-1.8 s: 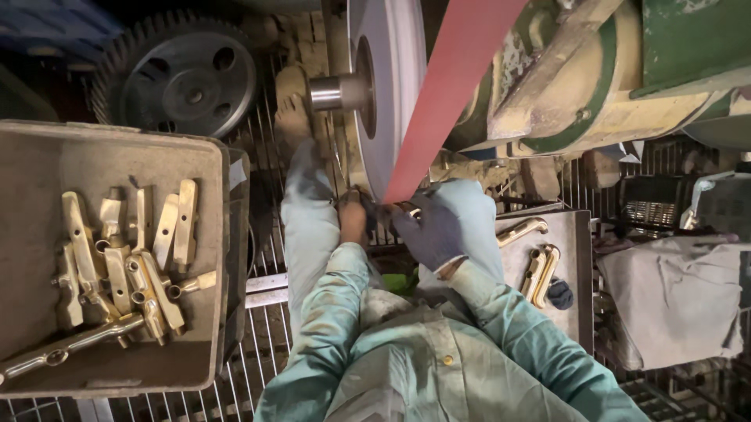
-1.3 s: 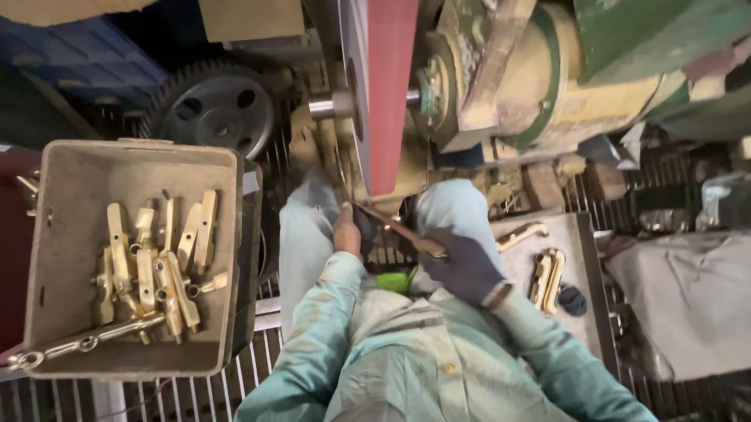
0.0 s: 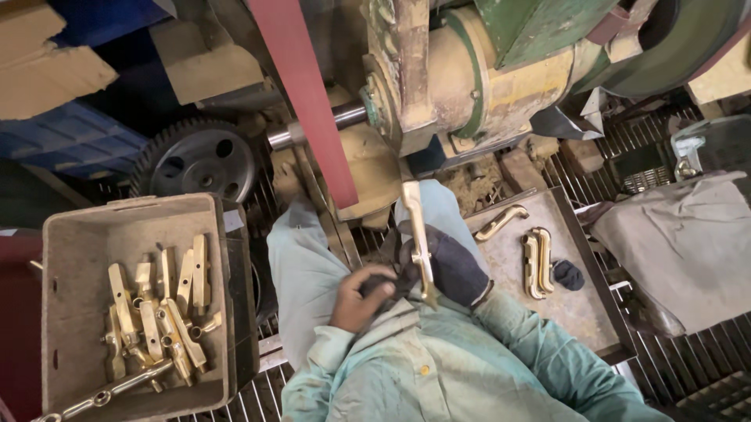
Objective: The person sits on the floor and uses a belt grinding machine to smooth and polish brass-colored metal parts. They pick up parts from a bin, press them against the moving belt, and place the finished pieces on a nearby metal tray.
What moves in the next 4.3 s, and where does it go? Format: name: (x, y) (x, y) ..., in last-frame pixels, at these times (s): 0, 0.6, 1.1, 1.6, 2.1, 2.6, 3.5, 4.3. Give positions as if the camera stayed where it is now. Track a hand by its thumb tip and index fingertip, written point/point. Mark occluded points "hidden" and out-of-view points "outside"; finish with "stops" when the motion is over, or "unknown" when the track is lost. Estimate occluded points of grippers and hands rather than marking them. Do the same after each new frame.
long brass faucet body: (419, 243) (399, 264) (385, 243) (383, 218) (388, 216) (383, 219) (390, 253) (390, 250)
dark cloth pad: (378, 287) (352, 245) (354, 247) (365, 235) (371, 233) (363, 237) (341, 266) (349, 253)
left hand: (389, 286)/(390, 275) (360, 230)/(366, 227) (345, 216)/(357, 217) (346, 215)/(356, 213) (350, 214)/(363, 210) (342, 218)/(351, 213) (325, 242)/(338, 231) (339, 218)/(354, 225)
right hand: (422, 245)/(401, 229) (401, 262)/(390, 274) (401, 277)/(392, 243) (387, 228)/(384, 221) (382, 217)/(380, 213) (393, 231)/(388, 219) (433, 278)/(419, 254) (415, 279)/(414, 254)

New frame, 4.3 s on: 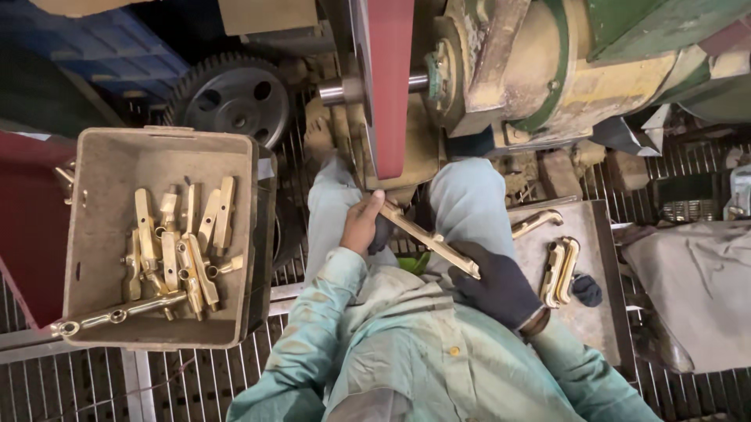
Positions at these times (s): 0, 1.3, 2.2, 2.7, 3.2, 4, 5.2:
long brass faucet body: (427, 239) (420, 204) (415, 200) (416, 209) (427, 247) (428, 246) (396, 215)
dark cloth pad: (380, 233) (397, 215) (395, 212) (383, 216) (371, 249) (376, 293) (377, 241)
left hand: (377, 196)/(390, 205) (381, 191)/(386, 188) (377, 187)/(384, 182) (371, 190)/(378, 186) (357, 217)/(375, 208) (395, 299)/(397, 276) (398, 238)/(390, 224)
right hand: (454, 275)/(454, 248) (421, 211)/(427, 206) (413, 202)/(423, 209) (434, 237)/(442, 235) (460, 276)/(460, 250) (461, 214)/(447, 190) (387, 219)/(387, 198)

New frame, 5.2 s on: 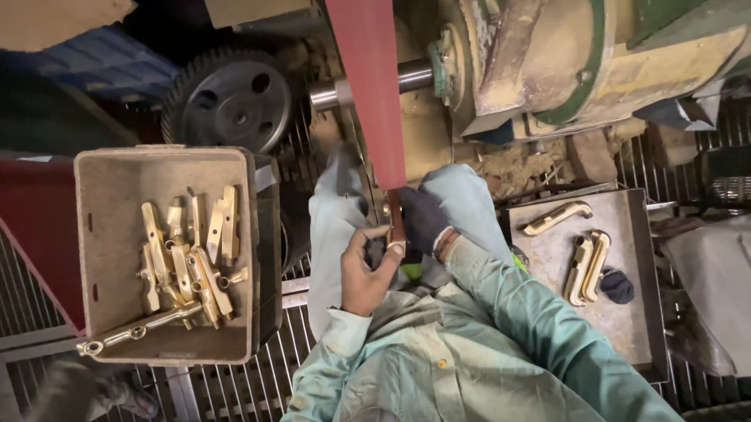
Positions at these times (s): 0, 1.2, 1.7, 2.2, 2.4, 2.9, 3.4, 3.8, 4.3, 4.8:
long brass faucet body: (395, 220) (396, 237) (400, 261) (417, 256) (426, 248) (457, 227) (449, 221) (445, 199) (436, 189) (431, 186)
dark cloth pad: (375, 252) (370, 283) (342, 307) (350, 276) (358, 264) (315, 255) (350, 240) (383, 222) (386, 219) (389, 216)
left hand: (398, 248)/(389, 233) (392, 282)/(384, 261) (360, 302)/(355, 282) (359, 270)/(356, 249) (365, 257)/(364, 238) (330, 250)/(320, 234) (362, 236)/(358, 223) (375, 199)/(394, 201) (377, 192)/(388, 195) (376, 191)/(386, 193)
right hand: (387, 222)/(387, 200) (404, 207)/(396, 200) (454, 224)/(436, 205) (464, 240)/(456, 228) (474, 239)/(469, 223) (501, 233)/(506, 220) (491, 228)/(500, 214) (479, 208)/(488, 188) (468, 189)/(474, 172) (468, 168)/(466, 172)

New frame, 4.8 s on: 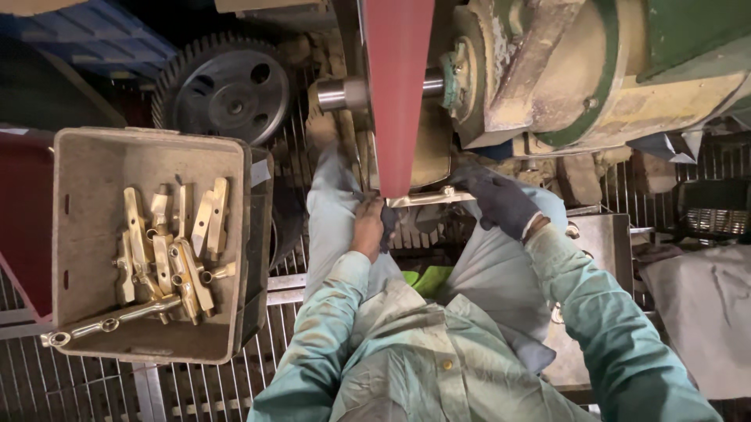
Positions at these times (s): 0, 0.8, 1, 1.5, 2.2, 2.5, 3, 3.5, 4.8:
long brass faucet body: (434, 197) (431, 199) (431, 201) (433, 201) (426, 198) (425, 202) (424, 204) (420, 193) (544, 275)
dark cloth pad: (388, 224) (386, 224) (384, 224) (382, 226) (384, 225) (381, 227) (379, 227) (379, 223) (379, 249)
left hand: (378, 198)/(388, 201) (376, 201)/(385, 201) (374, 199)/(386, 203) (373, 200)/(382, 199) (374, 199)/(385, 202) (366, 200)/(379, 202) (364, 201)/(371, 198) (368, 198)/(377, 197) (381, 229)/(382, 225)
right hand: (473, 183)/(470, 186) (469, 198)/(464, 186) (471, 199)/(470, 189) (474, 201)/(472, 191) (462, 199)/(450, 181) (467, 192)/(465, 193) (466, 190)/(464, 188) (455, 198)/(446, 166) (568, 314)/(564, 297)

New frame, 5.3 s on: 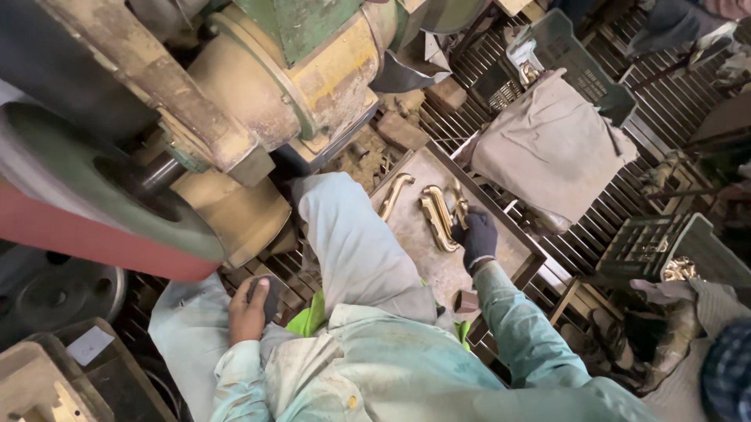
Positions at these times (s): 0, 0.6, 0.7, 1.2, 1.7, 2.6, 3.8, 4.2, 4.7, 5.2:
long brass faucet body: outside outside outside outside outside outside (262, 297) (262, 266) (254, 252) (254, 252)
dark cloth pad: (266, 295) (264, 300) (265, 297) (154, 389) outside outside (242, 305) (263, 279) (265, 263) (270, 264)
left hand: (263, 282)/(263, 278) (272, 291)/(270, 278) (276, 292)/(271, 273) (167, 380)/(159, 368) outside outside (213, 282)/(231, 268) (233, 263)/(243, 254) (237, 257)/(246, 248) (240, 259)/(253, 250)
right hand: (469, 217)/(469, 206) (470, 233)/(479, 226) (458, 231)/(462, 224) (340, 241)/(341, 238) (315, 277)/(314, 265) (306, 282)/(300, 268) (298, 313)/(308, 300) (272, 285)/(281, 271) (249, 266)/(264, 254) (245, 262)/(253, 243)

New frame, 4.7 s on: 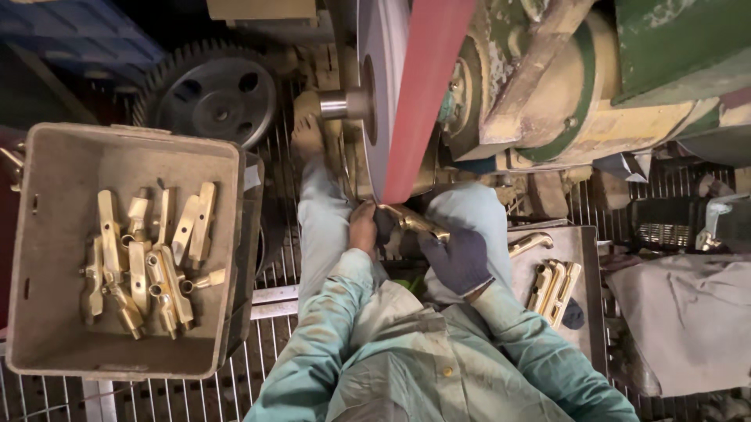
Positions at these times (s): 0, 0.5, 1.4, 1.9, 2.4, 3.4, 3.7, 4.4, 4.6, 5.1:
long brass faucet body: (415, 223) (410, 217) (438, 280) (443, 308) (430, 275) (408, 219) (406, 213) (405, 219) (412, 233) (454, 304)
dark cloth pad: (384, 225) (384, 228) (378, 260) (375, 281) (371, 252) (386, 230) (385, 230) (381, 226) (385, 233) (388, 283)
left hand: (369, 204)/(376, 200) (367, 206)/(378, 206) (366, 230)/(376, 217) (365, 256)/(376, 233) (366, 213)/(380, 221) (372, 204)/(381, 203) (370, 206)/(376, 204) (367, 202)/(374, 199) (374, 204)/(380, 200) (384, 259)/(390, 235)
right hand: (421, 237)/(431, 234) (415, 230)/(424, 217) (459, 299)/(458, 278) (466, 318)/(457, 288) (455, 299)/(449, 269) (421, 225)/(427, 235) (415, 217)/(420, 228) (417, 227)/(420, 234) (431, 238)/(429, 248) (474, 303)/(465, 284)

